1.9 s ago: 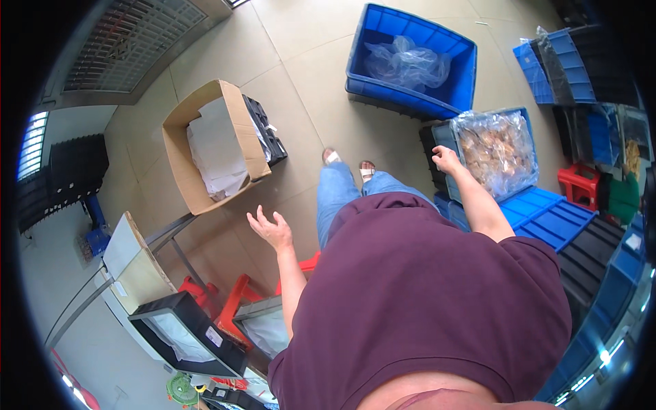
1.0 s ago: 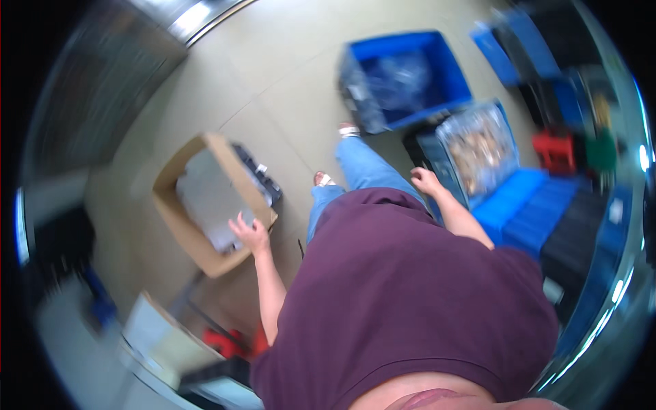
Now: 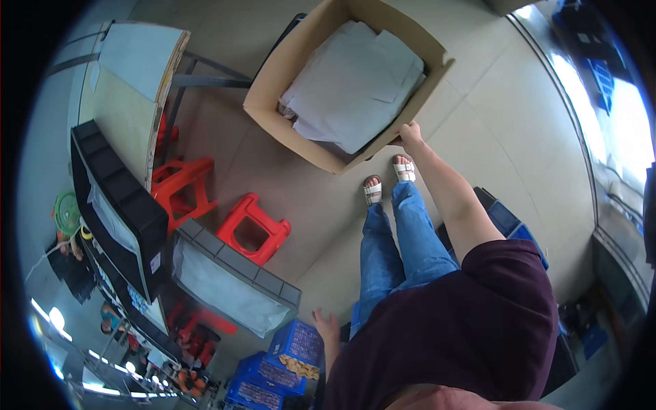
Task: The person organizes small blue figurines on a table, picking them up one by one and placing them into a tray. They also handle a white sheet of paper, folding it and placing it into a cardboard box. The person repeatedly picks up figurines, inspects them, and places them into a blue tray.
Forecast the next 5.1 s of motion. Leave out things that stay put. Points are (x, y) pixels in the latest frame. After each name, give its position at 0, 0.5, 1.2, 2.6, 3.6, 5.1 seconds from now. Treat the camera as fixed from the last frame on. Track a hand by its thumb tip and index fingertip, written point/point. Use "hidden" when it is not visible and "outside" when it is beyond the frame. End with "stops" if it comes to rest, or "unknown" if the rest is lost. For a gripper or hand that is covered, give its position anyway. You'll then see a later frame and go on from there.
cardboard box with white paper sheets: (348, 84) (505, 198) (508, 292) hidden hidden (517, 286)
gray-green tray covered with white paper: (234, 282) (234, 282) (234, 282) (216, 304) (255, 338) (403, 156)
left hand: (332, 315)/(319, 308) (275, 246)/(268, 234) (328, 297)/(323, 285) (290, 322)/(296, 314) (326, 363)/(331, 354) (474, 252)/(473, 239)
right hand: (395, 129)/(396, 121) (500, 271)/(503, 260) (494, 282)/(494, 273) (170, 246)/(168, 234) (233, 243)/(246, 233) (318, 47)/(333, 42)

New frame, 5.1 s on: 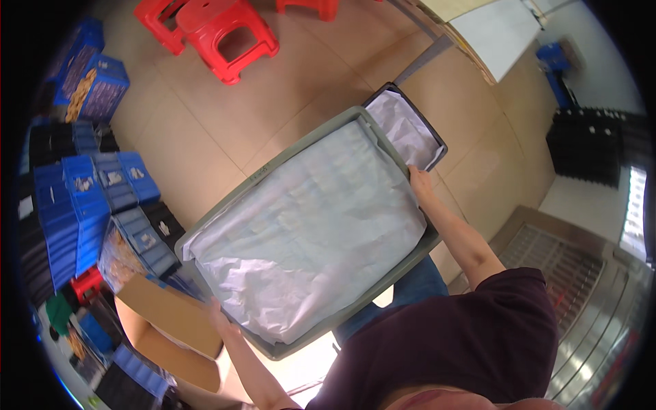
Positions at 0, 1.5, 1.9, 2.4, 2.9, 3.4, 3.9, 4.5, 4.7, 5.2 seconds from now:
gray-green tray covered with white paper: (308, 231) (353, 177) (347, 177) (352, 177) (349, 180) (331, 193) (328, 198) (351, 181) (357, 178) (357, 174)
black crate lined with white paper: (405, 128) (405, 128) (405, 128) (405, 128) (405, 128) (312, 200) (300, 221) (300, 232) stops
left hand: (213, 296)/(222, 292) (334, 212)/(328, 215) (323, 208)/(319, 211) (320, 208)/(319, 214) (311, 221)/(322, 213) (327, 204)/(329, 204) (318, 225)/(325, 225) (321, 225)/(315, 229) (323, 219)/(316, 224) (325, 221)/(316, 225)
right hand: (411, 165)/(410, 177) (432, 176)/(428, 176) (434, 174)/(431, 173) (434, 176)/(434, 173) (438, 168)/(434, 168) (434, 172)/(430, 172) (434, 173)/(441, 178) (431, 100)/(438, 93) (436, 102)/(442, 95) (437, 97)/(442, 91)

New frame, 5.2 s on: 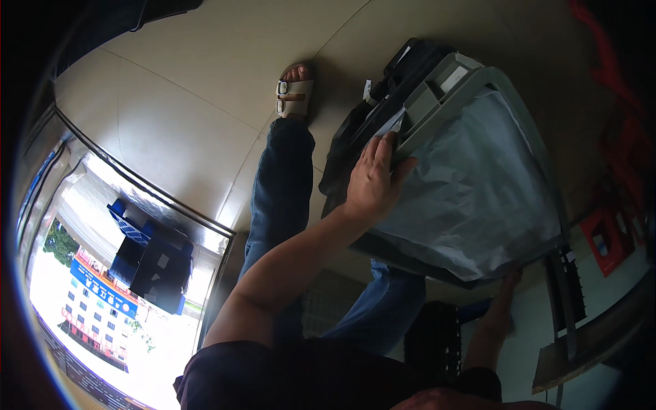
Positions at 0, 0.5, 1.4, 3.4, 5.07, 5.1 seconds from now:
cardboard box with white paper sheets: hidden hidden hidden (491, 297) (498, 308) (498, 306)
gray-green tray covered with white paper: (466, 184) (470, 189) (437, 126) stops
left hand: (410, 160)/(393, 133) (399, 140)/(384, 114) (201, 297)/(190, 282) (335, 379)/(344, 350) (170, 281)/(169, 268) (163, 282)/(160, 268)
right hand: (515, 261)/(517, 262) (509, 255)/(516, 262) (485, 289)/(494, 276) (407, 366)/(422, 354) (392, 352)/(417, 350) (385, 348)/(413, 345)

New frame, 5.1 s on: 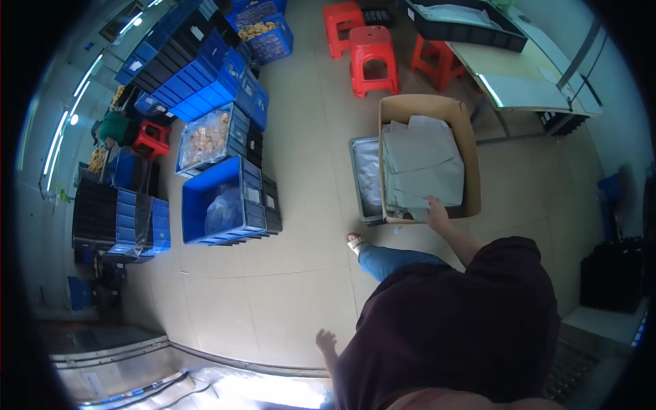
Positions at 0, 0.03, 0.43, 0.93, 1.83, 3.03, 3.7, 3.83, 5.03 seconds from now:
cardboard box with white paper sheets: (427, 159) (428, 159) (422, 161) (412, 144) hidden (404, 109) stops
shallow blue tray lined with white paper: hidden hidden hidden (167, 31) (167, 31) outside (361, 40) (363, 43) (367, 38)
left hand: (326, 331)/(325, 328) (320, 322)/(317, 319) (274, 275)/(274, 272) (225, 211)/(224, 212) (142, 97)/(143, 100) (193, 3)/(187, 4) (322, 40)/(320, 37) (323, 45)/(321, 46) (296, 18)/(298, 19)
right hand: (426, 210)/(430, 197) (417, 211)/(422, 197) (384, 207)/(390, 201) (380, 167)/(395, 158) (297, 21)/(303, 18) outside (373, 53)/(386, 56) (374, 54)/(387, 58) (327, 51)/(335, 52)

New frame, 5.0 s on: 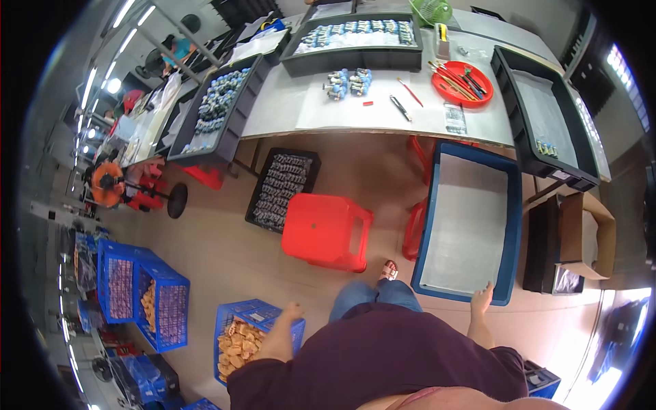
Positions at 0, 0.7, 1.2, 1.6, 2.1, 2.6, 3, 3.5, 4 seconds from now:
left hand: (303, 310)/(298, 304) (318, 159)/(317, 151) (322, 111)/(325, 105) (309, 118)/(311, 112) (311, 117)/(314, 112) (321, 107)/(324, 101) (328, 118)/(328, 109) (328, 121)/(327, 115) (326, 127)/(326, 123)
right hand: (480, 293)/(489, 282) (467, 280)/(481, 275) (404, 203)/(406, 204) (364, 228)/(361, 231) (370, 222)/(368, 226) (401, 210)/(402, 212) (387, 168)/(388, 162) (393, 40)/(389, 32) (417, 46)/(402, 35)

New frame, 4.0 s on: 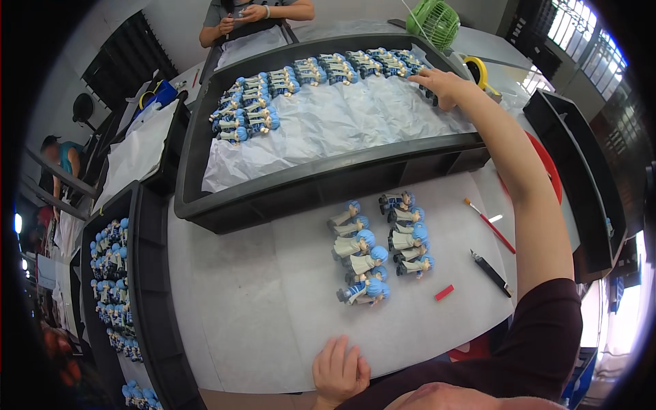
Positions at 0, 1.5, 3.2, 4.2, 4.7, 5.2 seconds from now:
blue-haired figurine: (430, 94) (374, 344) (384, 341) (382, 353) stops
blue-haired figurine: (426, 86) (366, 332) stops
left hand: (359, 359)/(353, 350) (368, 349)/(339, 335) (393, 342)/(394, 328) (362, 348)/(370, 335) (367, 356)/(367, 336) (364, 358)/(360, 337)
right hand: (449, 102)/(412, 78) (385, 337)/(371, 326) (430, 343)/(428, 328) (404, 355)/(389, 342) (393, 369)/(407, 346) (390, 363)/(404, 336)

